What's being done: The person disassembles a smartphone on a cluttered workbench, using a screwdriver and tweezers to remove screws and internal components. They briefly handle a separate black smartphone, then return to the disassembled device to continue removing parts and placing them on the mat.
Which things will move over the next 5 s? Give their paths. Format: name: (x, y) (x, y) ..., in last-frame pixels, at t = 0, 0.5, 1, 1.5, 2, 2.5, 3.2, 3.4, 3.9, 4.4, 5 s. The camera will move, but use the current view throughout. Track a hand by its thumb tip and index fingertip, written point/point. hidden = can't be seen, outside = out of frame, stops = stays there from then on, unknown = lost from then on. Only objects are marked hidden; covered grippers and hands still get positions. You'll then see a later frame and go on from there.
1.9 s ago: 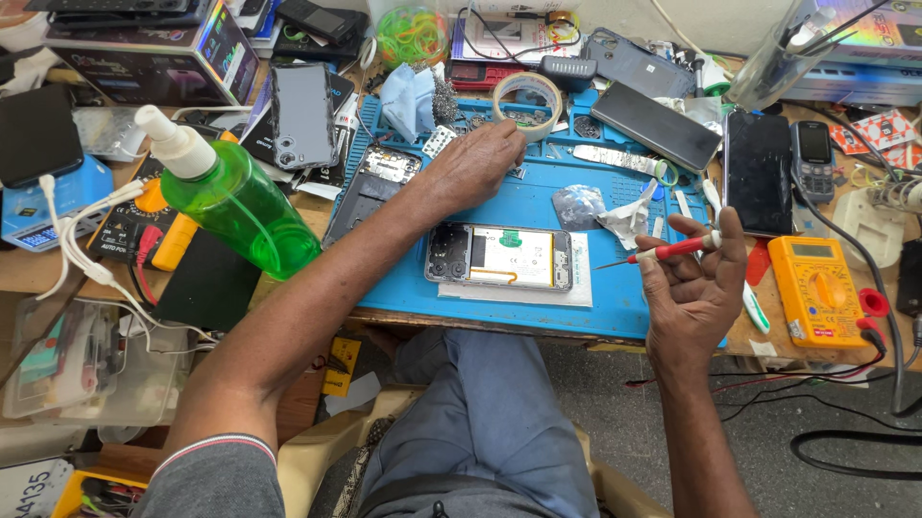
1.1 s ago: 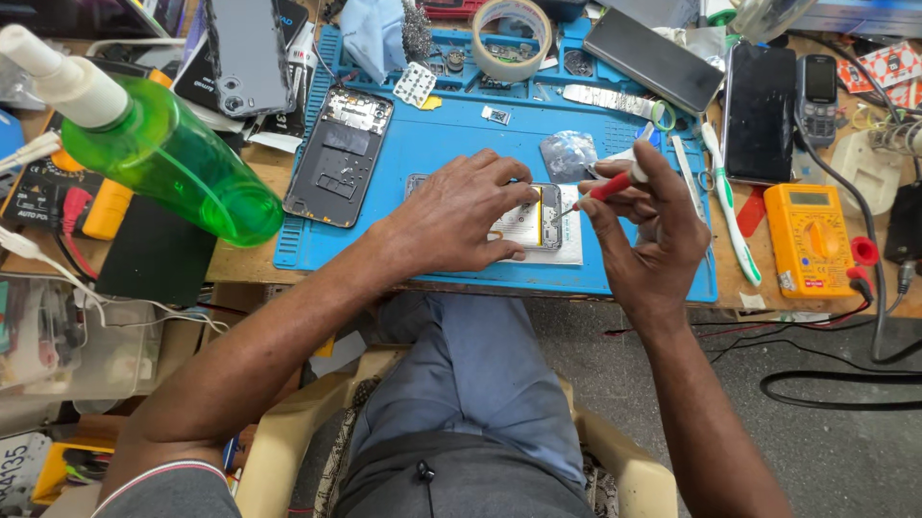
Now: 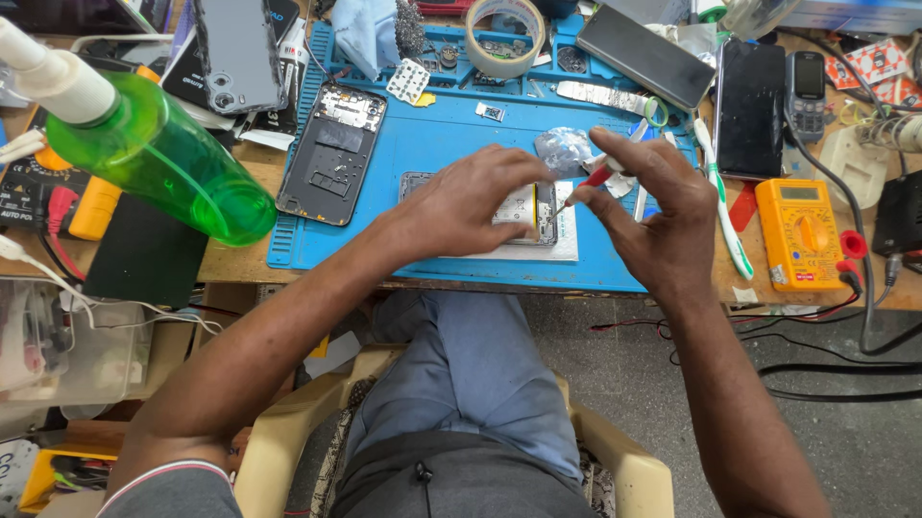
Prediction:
red-handled precision screwdriver: (595, 178) (600, 163) (603, 162) (607, 168) (609, 168) (631, 157) (613, 162) (600, 157) stops
left hand: (525, 235)/(548, 178) (581, 202)/(631, 124) (592, 202)/(639, 97) (584, 199)/(608, 130) (566, 138)/(579, 126) (555, 198)/(565, 185) (544, 213)/(554, 182) (542, 213)/(555, 182) (595, 203)/(623, 122) (595, 196)/(613, 115) (606, 189)/(631, 117)
right hand: (573, 195)/(597, 126) (574, 194)/(612, 110) (587, 181)/(616, 114) (591, 184)/(625, 123) (587, 192)/(627, 120) (608, 181)/(678, 106) (587, 183)/(634, 111) (579, 182)/(611, 103) (581, 177)/(602, 116) (601, 174)/(621, 119) (578, 183)/(613, 118)

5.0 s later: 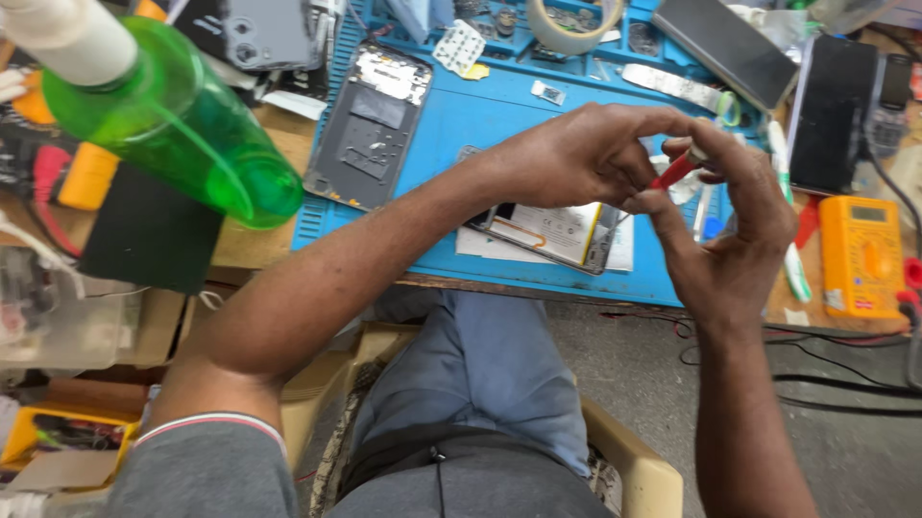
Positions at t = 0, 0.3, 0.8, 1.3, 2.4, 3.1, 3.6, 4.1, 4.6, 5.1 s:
red-handled precision screwdriver: (671, 174) (668, 182) (683, 191) (769, 185) (686, 201) (677, 194) (741, 188) (748, 186) (683, 159) (669, 154)
left hand: (663, 207)/(704, 128) (645, 216)/(692, 145) (601, 209)/(604, 216) (603, 118)/(604, 120) (557, 254)/(611, 179) (583, 207)/(608, 206) (608, 197)/(606, 192) (546, 69)/(567, 73) (564, 225)/(571, 180) (567, 226)/(576, 183)
right hand: (633, 198)/(695, 134) (648, 204)/(700, 147) (654, 214)/(736, 148) (728, 194)/(862, 160) (650, 216)/(739, 167) (646, 216)/(730, 146) (704, 198)/(835, 147) (707, 191)/(833, 157) (652, 170)/(742, 112) (631, 168)/(709, 103)

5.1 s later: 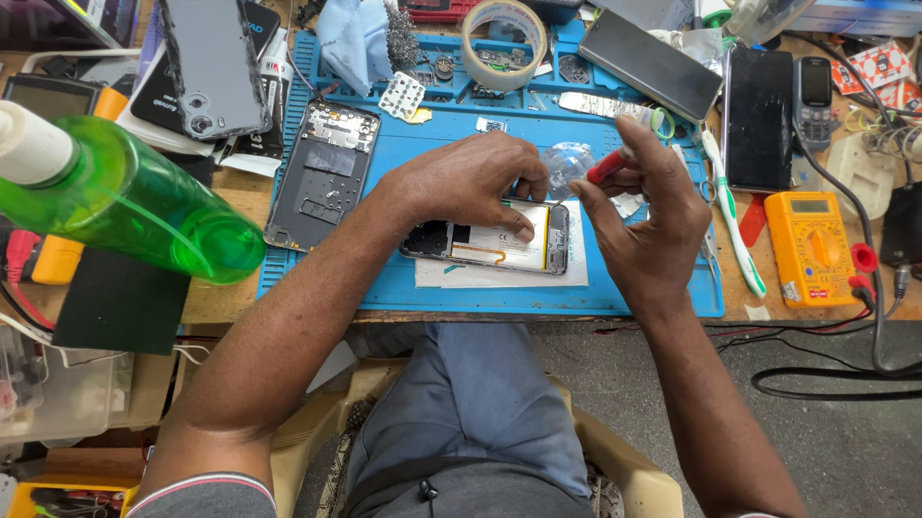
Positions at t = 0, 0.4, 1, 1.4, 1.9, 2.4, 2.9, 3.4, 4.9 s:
red-handled precision screwdriver: (601, 170) (593, 158) (597, 159) (602, 149) (602, 158) (603, 154) (605, 157) (618, 156) (637, 186)
left hand: (526, 246)/(529, 204) (541, 216)/(566, 165) (597, 190)/(602, 98) (602, 186)/(612, 102) (592, 188)/(609, 117) (536, 207)/(547, 198) (535, 192)/(552, 199) (548, 206)/(552, 202) (536, 238)/(549, 193)
right hand: (573, 186)/(624, 121) (572, 179)/(598, 109) (583, 173)/(606, 105) (586, 171)/(616, 103) (577, 181)/(609, 109) (575, 188)/(617, 95) (573, 184)/(627, 92) (586, 180)/(672, 90) (611, 199)/(688, 138)

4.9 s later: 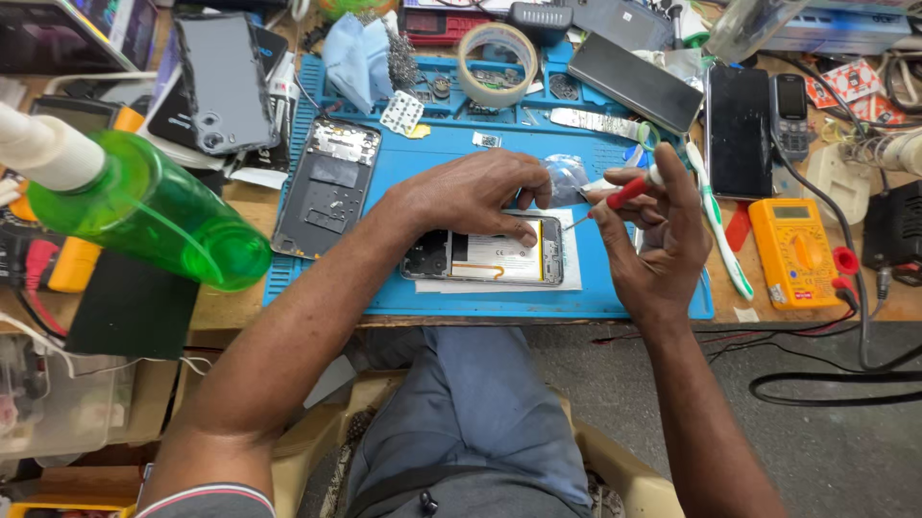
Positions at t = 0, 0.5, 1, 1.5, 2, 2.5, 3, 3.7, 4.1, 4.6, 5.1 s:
red-handled precision screwdriver: (621, 196) (602, 189) (597, 184) (598, 181) (594, 182) (595, 184) (592, 183) (667, 164) (712, 174) (692, 188) (691, 207)
left hand: (529, 247)/(541, 205) (530, 254)/(539, 217) (564, 226)/(593, 174) (592, 215)/(607, 143) (592, 220)/(610, 143) (594, 215)/(601, 147) (535, 229)/(544, 218) (511, 162)/(515, 161) (493, 171)/(498, 152) (505, 296)/(537, 207) (513, 303)/(532, 232)
right hand: (598, 208)/(664, 150) (579, 203)/(628, 143) (586, 194)/(605, 139) (579, 191)/(600, 145) (585, 201)/(610, 145) (577, 200)/(603, 147) (571, 211)/(605, 132) (631, 187)/(725, 122) (694, 193)/(729, 138) (660, 233)/(668, 208) (652, 260)/(665, 204)

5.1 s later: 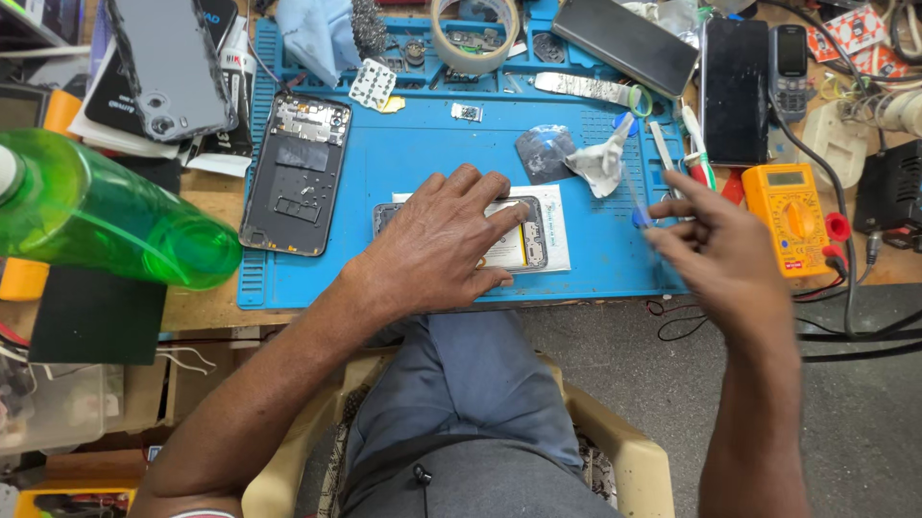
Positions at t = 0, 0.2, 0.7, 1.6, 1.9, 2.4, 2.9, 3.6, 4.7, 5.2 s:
curved metal tweezers: (637, 199) (713, 186) (666, 245) (616, 231) (595, 216) (582, 195) (583, 189) (592, 184) (679, 221) (623, 277)
left hand: (503, 286)/(522, 210) (504, 282)/(521, 210) (525, 275)/(531, 228) (524, 288)/(524, 212) (518, 279)/(524, 215) (521, 280)/(520, 218) (519, 281)/(519, 220) (518, 293)/(523, 223) (490, 124)/(472, 128) (530, 298)/(544, 269)
right hand: (650, 236)/(666, 175) (687, 232)/(708, 183) (672, 253)/(667, 240) (570, 226)/(573, 213) (559, 217)/(566, 210) (550, 196)/(560, 197) (548, 193)/(557, 192) (561, 185)/(567, 182) (637, 227)/(656, 193) (596, 275)/(599, 262)

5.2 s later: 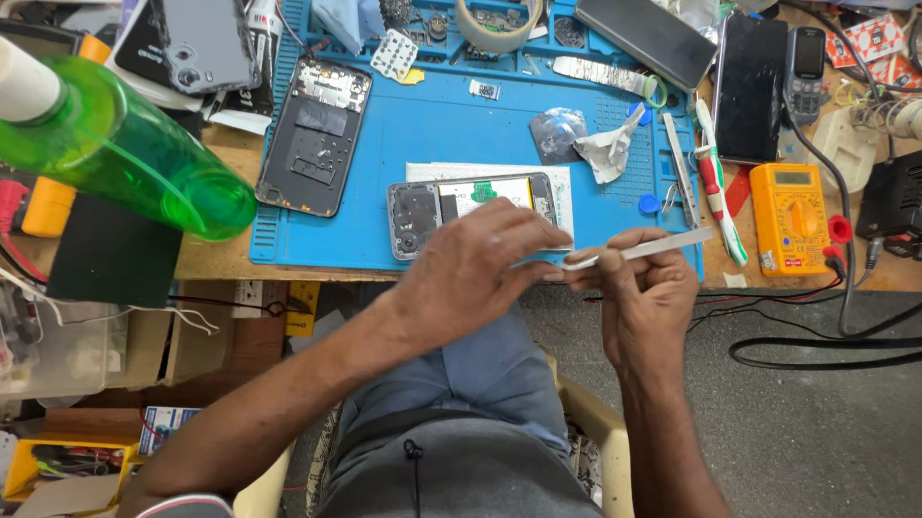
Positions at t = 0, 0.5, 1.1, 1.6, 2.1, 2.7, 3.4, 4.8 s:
curved metal tweezers: (638, 250) (587, 297) (622, 304) (654, 252) (626, 226) (613, 217) (615, 227) (615, 226)
left hand: (543, 269)/(559, 240) (519, 325)/(518, 309) (457, 336)/(458, 323) (497, 272)/(531, 195) (511, 248)/(532, 197) stops
right hand: (609, 253)/(612, 241) (569, 303)/(560, 299) (604, 309)/(595, 310) (613, 241)/(619, 234) (583, 221)/(599, 214) (575, 210)/(586, 209) stops

